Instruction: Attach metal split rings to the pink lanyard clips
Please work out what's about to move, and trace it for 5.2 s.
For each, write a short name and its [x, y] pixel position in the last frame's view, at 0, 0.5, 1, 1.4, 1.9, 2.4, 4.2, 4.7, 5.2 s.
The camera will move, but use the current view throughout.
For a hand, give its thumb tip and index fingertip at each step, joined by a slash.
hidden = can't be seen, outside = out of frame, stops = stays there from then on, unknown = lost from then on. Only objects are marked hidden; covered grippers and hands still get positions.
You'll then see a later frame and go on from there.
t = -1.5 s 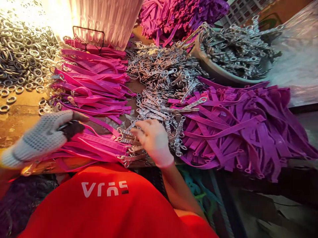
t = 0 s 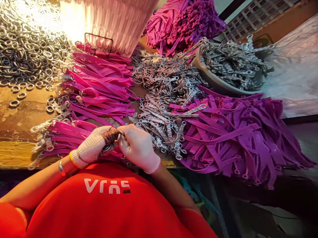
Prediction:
handful of metal split rings: [108, 145] [106, 146] [110, 141] hidden hidden hidden [102, 135] [107, 138] [104, 143]
pink lanyard strap: hidden hidden hidden [101, 114] [101, 114] [89, 128] [95, 132] hidden hidden
silver metal clip: [121, 134] [122, 137] [124, 134] [138, 124] [133, 127] [119, 134] [130, 135] hidden hidden
silver metal clip: hidden hidden hidden hidden hidden hidden [143, 107] [117, 128] [114, 132]
left hand: [121, 132]/[114, 138] [121, 133]/[117, 140] [123, 126]/[119, 133] [124, 116]/[123, 115] [124, 120]/[121, 116] [111, 129]/[110, 132] [106, 122]/[112, 121] [111, 122]/[116, 122] [112, 131]/[116, 130]
right hand: [120, 136]/[117, 132] [124, 138]/[120, 132] [123, 136]/[123, 138] [140, 124]/[135, 120] [133, 126]/[128, 120] [119, 134]/[114, 127] [141, 115]/[138, 114] [118, 132]/[114, 122] [113, 133]/[110, 127]

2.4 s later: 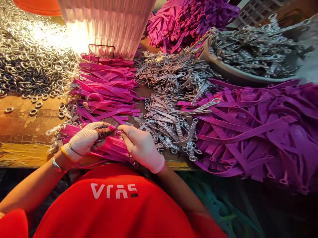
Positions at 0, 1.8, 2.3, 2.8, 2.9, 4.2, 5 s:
handful of metal split rings: hidden [107, 136] [112, 139] [108, 144] [107, 148] hidden hidden
pink lanyard strap: [94, 130] [100, 134] hidden hidden hidden hidden hidden
pink lanyard strap: hidden hidden hidden hidden hidden [109, 109] [101, 121]
silver metal clip: [122, 134] [134, 135] hidden hidden hidden hidden hidden
silver metal clip: hidden [148, 107] [117, 128] [114, 133] [120, 128] [152, 121] [130, 124]
left hand: [114, 129]/[114, 133] [110, 124]/[116, 122] [115, 124]/[119, 123] [115, 132]/[119, 130] [116, 133]/[119, 133] [127, 115]/[128, 112] [122, 119]/[119, 127]
right hand: [123, 135]/[117, 129] [147, 116]/[143, 115] [121, 132]/[116, 123] [116, 133]/[113, 128] [122, 128]/[122, 122] [152, 121]/[147, 115] [132, 122]/[126, 117]

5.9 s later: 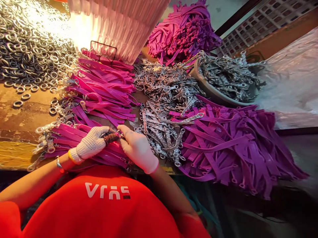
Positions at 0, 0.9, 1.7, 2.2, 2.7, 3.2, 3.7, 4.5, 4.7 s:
handful of metal split rings: hidden [103, 141] [105, 134] [110, 140] [109, 143] [107, 146] [108, 154] hidden hidden
silver metal clip: [123, 136] [133, 137] hidden hidden hidden hidden hidden hidden hidden
silver metal clip: hidden [145, 110] [109, 132] [120, 128] [121, 135] [124, 136] [124, 141] [127, 125] [137, 118]
left hand: [118, 135]/[116, 139] [111, 127]/[116, 129] [109, 122]/[112, 123] [117, 127]/[119, 131] unknown
right hand: [120, 139]/[117, 129] [142, 114]/[143, 110] [111, 139]/[108, 129] [121, 129]/[121, 120] [122, 134]/[116, 128] [125, 135]/[124, 130] [125, 139]/[119, 134] [120, 127]/[123, 134] [134, 122]/[131, 123]

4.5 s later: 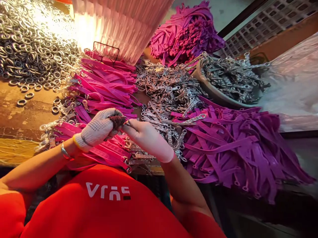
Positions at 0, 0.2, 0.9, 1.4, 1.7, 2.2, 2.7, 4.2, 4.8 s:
pink lanyard strap: hidden [105, 114] [103, 118] [101, 125] [101, 128] [100, 130] [99, 134] hidden hidden
silver metal clip: [128, 124] [139, 118] [131, 130] [126, 130] [126, 131] [126, 131] [124, 137] hidden hidden
left hand: [125, 119]/[122, 124] [127, 118]/[124, 123] [123, 125]/[123, 126] [126, 124]/[120, 129] [125, 129]/[120, 134] [125, 132]/[123, 135] [123, 136]/[118, 140] [120, 134]/[119, 137] [123, 134]/[120, 139]
right hand: [121, 126]/[124, 134] [136, 121]/[133, 122] [133, 130]/[126, 125] [128, 131]/[123, 126] [127, 132]/[124, 130] [126, 132]/[123, 124] [122, 138]/[123, 139] [120, 139]/[117, 133] [125, 138]/[125, 143]

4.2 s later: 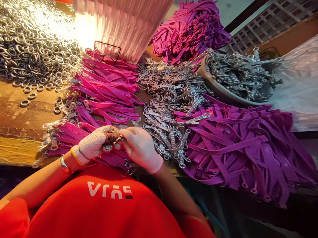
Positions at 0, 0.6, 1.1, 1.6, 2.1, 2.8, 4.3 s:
handful of metal split rings: [108, 144] hidden hidden hidden hidden hidden [111, 153]
pink lanyard strap: hidden hidden hidden [96, 128] [94, 137] [95, 136] hidden
silver metal clip: [121, 138] [126, 136] [137, 129] [123, 136] [119, 137] [121, 137] hidden
right hand: [121, 138]/[118, 132] [126, 138]/[126, 143] [138, 131]/[133, 126] [126, 136]/[120, 131] [120, 136]/[117, 129] [116, 141]/[121, 138] [122, 151]/[114, 144]

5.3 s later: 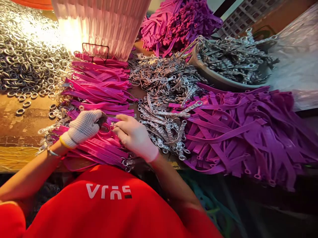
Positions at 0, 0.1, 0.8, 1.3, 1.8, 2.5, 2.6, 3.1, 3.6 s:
pink lanyard strap: hidden hidden hidden [92, 125] [95, 128] [98, 129] [98, 130] [97, 133] [95, 135]
silver metal clip: [114, 126] [109, 125] [116, 139] [124, 129] [121, 130] [123, 132] stops
right hand: [114, 130]/[114, 133] [108, 132]/[110, 135] [116, 138]/[117, 141] [125, 130]/[120, 125] [122, 131]/[119, 131] [125, 133]/[123, 134] [125, 132]/[123, 133] [125, 135]/[121, 127] [123, 136]/[121, 127]

